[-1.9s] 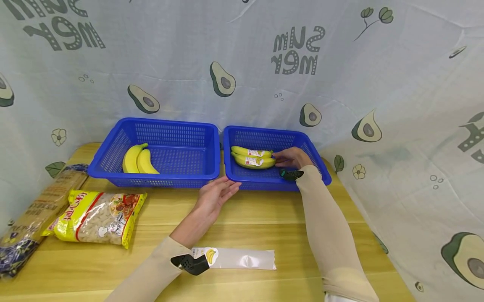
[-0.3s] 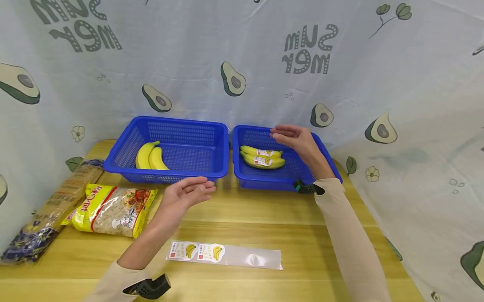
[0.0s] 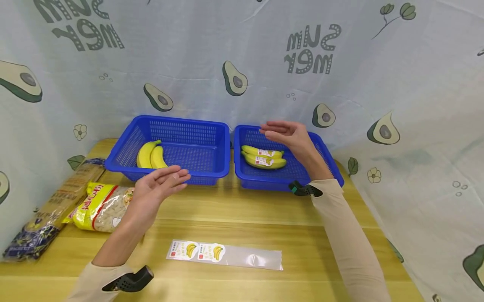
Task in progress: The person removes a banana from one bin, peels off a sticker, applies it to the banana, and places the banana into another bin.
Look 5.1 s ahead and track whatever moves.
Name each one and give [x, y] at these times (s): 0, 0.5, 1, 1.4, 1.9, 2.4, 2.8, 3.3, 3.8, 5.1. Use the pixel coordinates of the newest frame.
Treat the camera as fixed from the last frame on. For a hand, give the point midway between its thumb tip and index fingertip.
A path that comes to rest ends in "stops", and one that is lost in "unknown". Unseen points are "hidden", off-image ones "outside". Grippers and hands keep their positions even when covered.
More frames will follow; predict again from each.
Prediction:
yellow banana: [157, 159] [157, 159] [157, 159] [157, 159] [157, 159] [157, 159] [167, 154] [176, 149] [187, 151] [187, 150]
yellow banana: [144, 154] [144, 154] [144, 154] [144, 154] [144, 154] [144, 154] [145, 149] [158, 154] [164, 155] [164, 155]
left hand: [188, 172] [146, 157] [114, 149] [109, 150] [116, 161] stops
right hand: [275, 127] [252, 127] [228, 130] [206, 135] [180, 141] [144, 148] [137, 156] [171, 157] [193, 144] [200, 147]

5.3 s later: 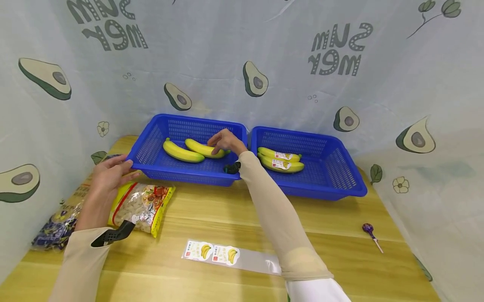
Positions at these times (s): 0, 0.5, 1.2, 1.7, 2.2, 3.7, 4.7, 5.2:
yellow banana: [205, 150] [205, 151] [203, 147] [199, 142] [209, 150] [228, 191] [244, 213] [247, 218]
right hand: [218, 148] [218, 151] [213, 142] [215, 139] [227, 147] [250, 192] [266, 215] [268, 220]

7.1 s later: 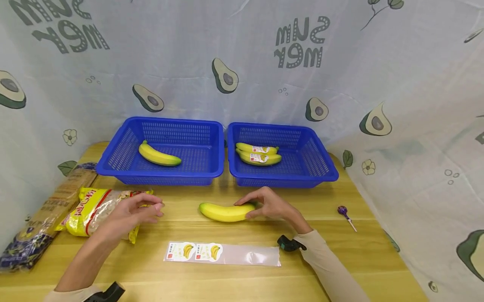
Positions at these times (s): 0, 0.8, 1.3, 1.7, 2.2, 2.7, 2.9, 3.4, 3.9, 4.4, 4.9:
white banana sticker: [209, 252] [209, 252] [208, 254] [208, 254] [208, 257] [208, 261] [208, 260] [208, 275] [211, 274] [213, 266] [214, 254]
glossy sticker backing strip: [222, 254] [222, 254] [222, 255] [222, 256] [222, 260] [222, 263] [223, 262] [223, 273] [225, 272] [227, 268] [227, 256]
left hand: [167, 206] [201, 251] [200, 255] [199, 255] [199, 258] [204, 263] [202, 266] [203, 261] [218, 279] [220, 270] [226, 261]

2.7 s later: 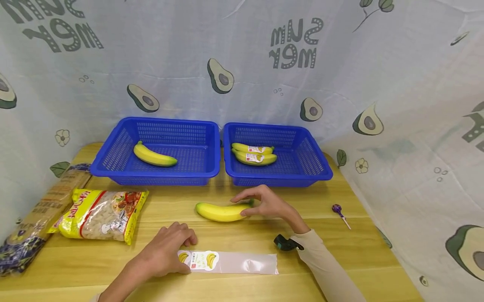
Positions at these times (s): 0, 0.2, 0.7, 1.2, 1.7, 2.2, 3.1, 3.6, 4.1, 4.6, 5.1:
white banana sticker: [205, 261] [205, 260] [205, 275] [208, 273] [210, 265] [210, 254] [220, 234] [224, 232] [223, 226] stops
glossy sticker backing strip: [219, 263] [220, 261] [220, 272] [222, 272] [224, 267] [224, 255] [231, 235] [231, 233] [230, 229] stops
left hand: [201, 263] [199, 265] [200, 260] [215, 279] [217, 269] [223, 261] [216, 233] [219, 228] [219, 223] [221, 220] [220, 218]
right hand: [245, 211] [244, 211] [242, 213] [236, 235] [231, 251] [230, 251] [237, 229] [227, 227] [222, 226] [223, 224] [227, 224]

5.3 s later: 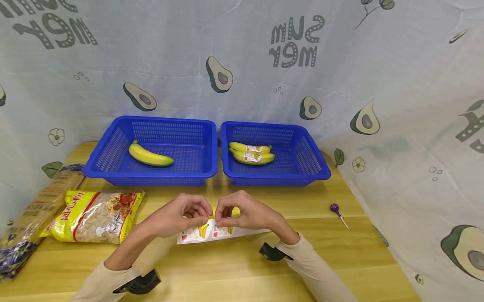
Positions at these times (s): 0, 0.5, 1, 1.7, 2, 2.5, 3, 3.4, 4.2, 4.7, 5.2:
white banana sticker: [224, 228] [224, 228] [227, 230] [230, 228] [230, 227] [229, 223] [226, 217] [225, 212] stops
glossy sticker backing strip: [231, 231] [232, 229] [233, 233] [232, 246] [234, 252] stops
left hand: [217, 221] [217, 225] [219, 232] [216, 245] [216, 251] [224, 227] [222, 220] [221, 216] [220, 214] [224, 215] [224, 217]
right hand: [226, 227] [227, 225] [229, 226] [232, 223] [231, 222] [228, 218] [231, 211] [237, 205] stops

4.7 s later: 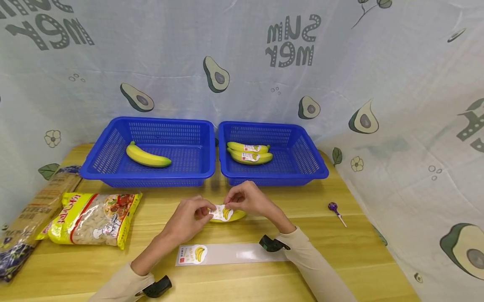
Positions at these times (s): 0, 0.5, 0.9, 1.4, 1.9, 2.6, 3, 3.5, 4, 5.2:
yellow banana: [220, 215] [220, 215] [220, 215] [218, 215] [218, 216] [224, 222] [227, 219] [234, 214] [238, 209] [252, 154]
white banana sticker: [221, 213] [221, 214] [221, 215] [220, 215] [223, 216] [229, 223] [232, 218] [237, 214] [242, 209] [255, 154]
left hand: [222, 215] [221, 217] [221, 217] [217, 216] [207, 217] [211, 222] [214, 219] [217, 214] [221, 210] [231, 179]
right hand: [234, 208] [234, 208] [229, 216] [232, 217] [233, 217] [241, 211] [258, 205] [277, 187] [275, 187] [288, 143]

